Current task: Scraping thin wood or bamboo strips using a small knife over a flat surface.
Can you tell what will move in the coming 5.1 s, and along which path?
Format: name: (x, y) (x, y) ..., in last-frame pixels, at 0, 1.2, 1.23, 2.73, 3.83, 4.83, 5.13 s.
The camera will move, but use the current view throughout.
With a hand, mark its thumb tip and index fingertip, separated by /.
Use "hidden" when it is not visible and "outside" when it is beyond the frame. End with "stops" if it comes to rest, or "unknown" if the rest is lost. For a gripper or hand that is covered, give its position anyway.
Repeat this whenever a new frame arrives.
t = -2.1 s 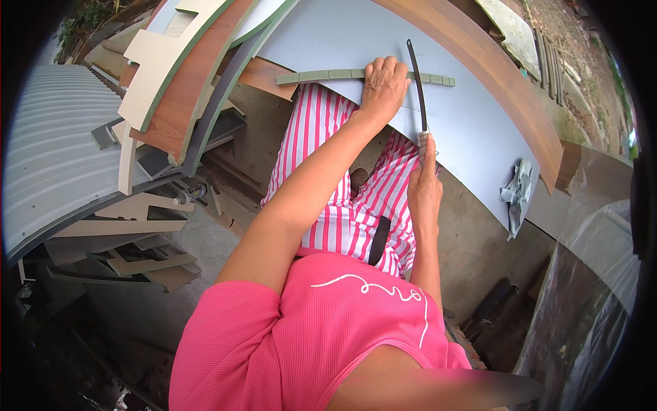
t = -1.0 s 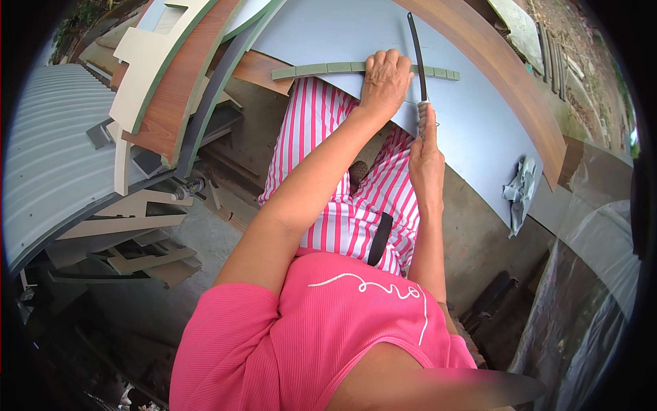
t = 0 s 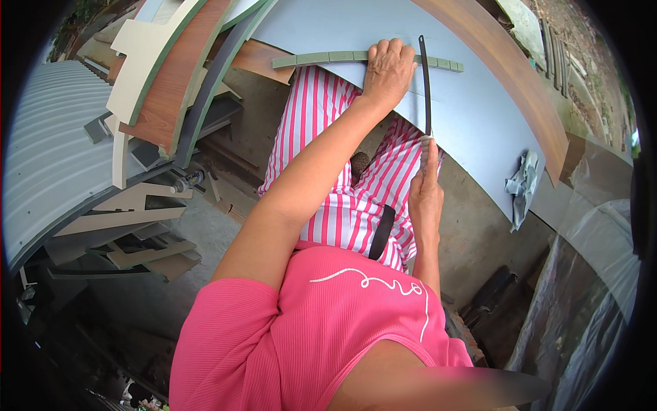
hacksaw blade knife with wrapped handle: (427, 95) (427, 82) (426, 89) (426, 105) (424, 103) (422, 97) (419, 44)
right hand: (420, 177)/(437, 142) (421, 160)/(435, 124) (420, 169)/(434, 133) (419, 186)/(435, 151) (419, 184)/(431, 147) (417, 180)/(430, 143) (424, 118)/(432, 81)

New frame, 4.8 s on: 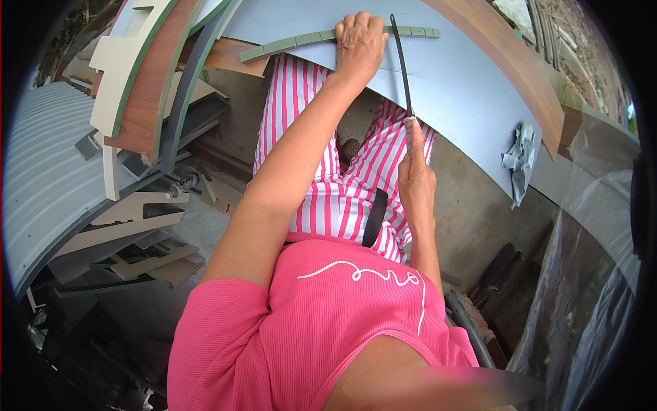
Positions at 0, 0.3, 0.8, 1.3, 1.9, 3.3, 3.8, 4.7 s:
hacksaw blade knife with wrapped handle: (404, 75) (394, 21) (404, 67) (393, 12) (404, 72) (392, 23) (396, 21) (400, 55)
notched green wood strip: (335, 34) (337, 34) (336, 35) (338, 33) (338, 35) (342, 35) (347, 40) (345, 26)
left hand: (385, 37)/(384, 25) (386, 38)/(384, 26) (387, 39)/(385, 27) (387, 38)/(386, 26) (382, 40)/(382, 27) (378, 39)/(378, 26) (382, 46)/(382, 34) (367, 30)/(363, 17)
right hand: (408, 161)/(417, 121) (408, 96)/(413, 57) (409, 150)/(418, 110) (408, 91)/(412, 51) (410, 158)/(419, 120) (401, 99)/(406, 61) (401, 97)/(408, 61) (391, 134)/(400, 96)

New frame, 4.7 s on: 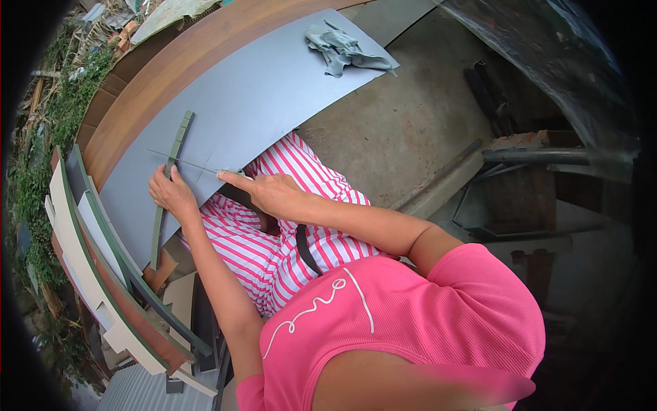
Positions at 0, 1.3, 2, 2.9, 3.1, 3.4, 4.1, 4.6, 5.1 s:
hacksaw blade knife with wrapped handle: (190, 163) (160, 156) (164, 155) (170, 159) (192, 165) (169, 156) (169, 155) (189, 161) (200, 162)
right hand: (255, 193)/(224, 174) (214, 178)/(185, 161) (221, 179)/(191, 159) (229, 183)/(199, 164) (259, 195)/(225, 175) (226, 181)/(196, 163) (226, 181)/(196, 162) (256, 187)/(225, 168) (270, 185)/(237, 167)

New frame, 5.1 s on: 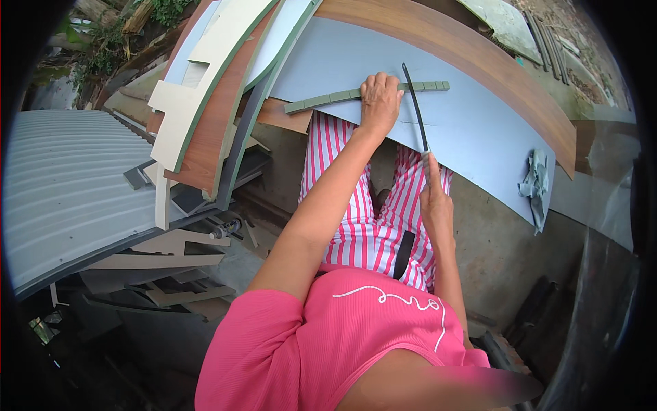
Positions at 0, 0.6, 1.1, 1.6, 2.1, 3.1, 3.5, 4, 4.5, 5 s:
hacksaw blade knife with wrapped handle: (419, 115) (421, 97) (414, 78) (427, 111) (422, 103) (423, 107) (421, 106) (416, 90) (441, 110) (424, 116)
notched green wood strip: (364, 92) (377, 86) (378, 85) (377, 86) (375, 87) (371, 88) (370, 90) (372, 90) (368, 95) (368, 95)
right hand: (428, 189)/(434, 154) (436, 168)/(438, 133) (434, 146)/(433, 111) (439, 182)/(443, 149) (436, 174)/(440, 139) (433, 182)/(438, 147) (432, 179)/(437, 145) (427, 159)/(431, 127) (436, 190)/(451, 159) (430, 189)/(439, 156)

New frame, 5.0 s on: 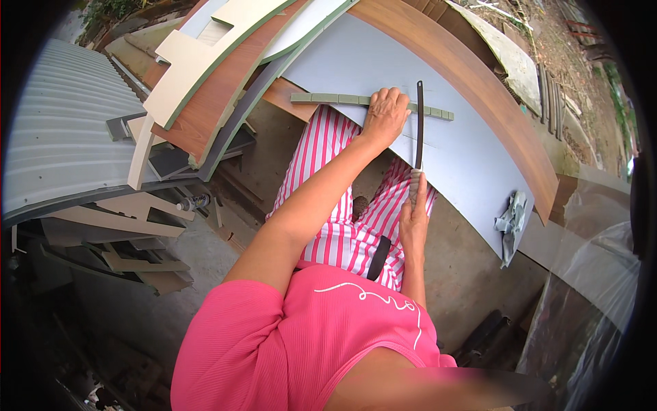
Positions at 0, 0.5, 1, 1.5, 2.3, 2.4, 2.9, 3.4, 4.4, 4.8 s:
hacksaw blade knife with wrapped handle: (420, 134) (418, 128) (422, 132) (420, 132) (420, 116) (419, 119) (420, 126) (419, 116) (417, 124) (435, 119)
right hand: (410, 203)/(425, 173) (410, 196)/(427, 167) (411, 200)/(426, 173) (411, 201)/(427, 174) (414, 186)/(428, 157) (412, 186)/(427, 157) (410, 195)/(425, 167) (410, 184)/(424, 156) (405, 189)/(421, 161) (414, 187)/(435, 161)

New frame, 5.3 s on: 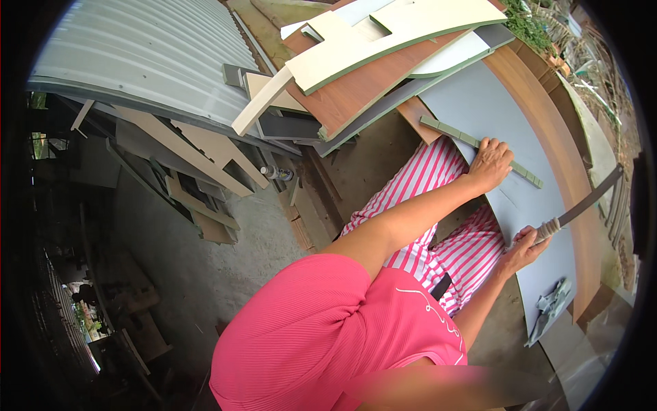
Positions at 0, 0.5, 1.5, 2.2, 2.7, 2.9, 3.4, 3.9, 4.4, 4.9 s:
hacksaw blade knife with wrapped handle: (583, 206) (580, 231) (580, 233) (581, 235) (586, 231) (581, 239) (580, 227) (580, 229) (575, 227) (578, 224)
right hand: (534, 230)/(548, 224) (530, 239)/(540, 236) (542, 252)/(551, 230) (540, 241)/(546, 228) (552, 229)/(558, 224) (544, 237)/(551, 232) (545, 230)/(557, 226) (544, 230)/(555, 226) (532, 234)/(542, 228) (532, 232)/(541, 224)

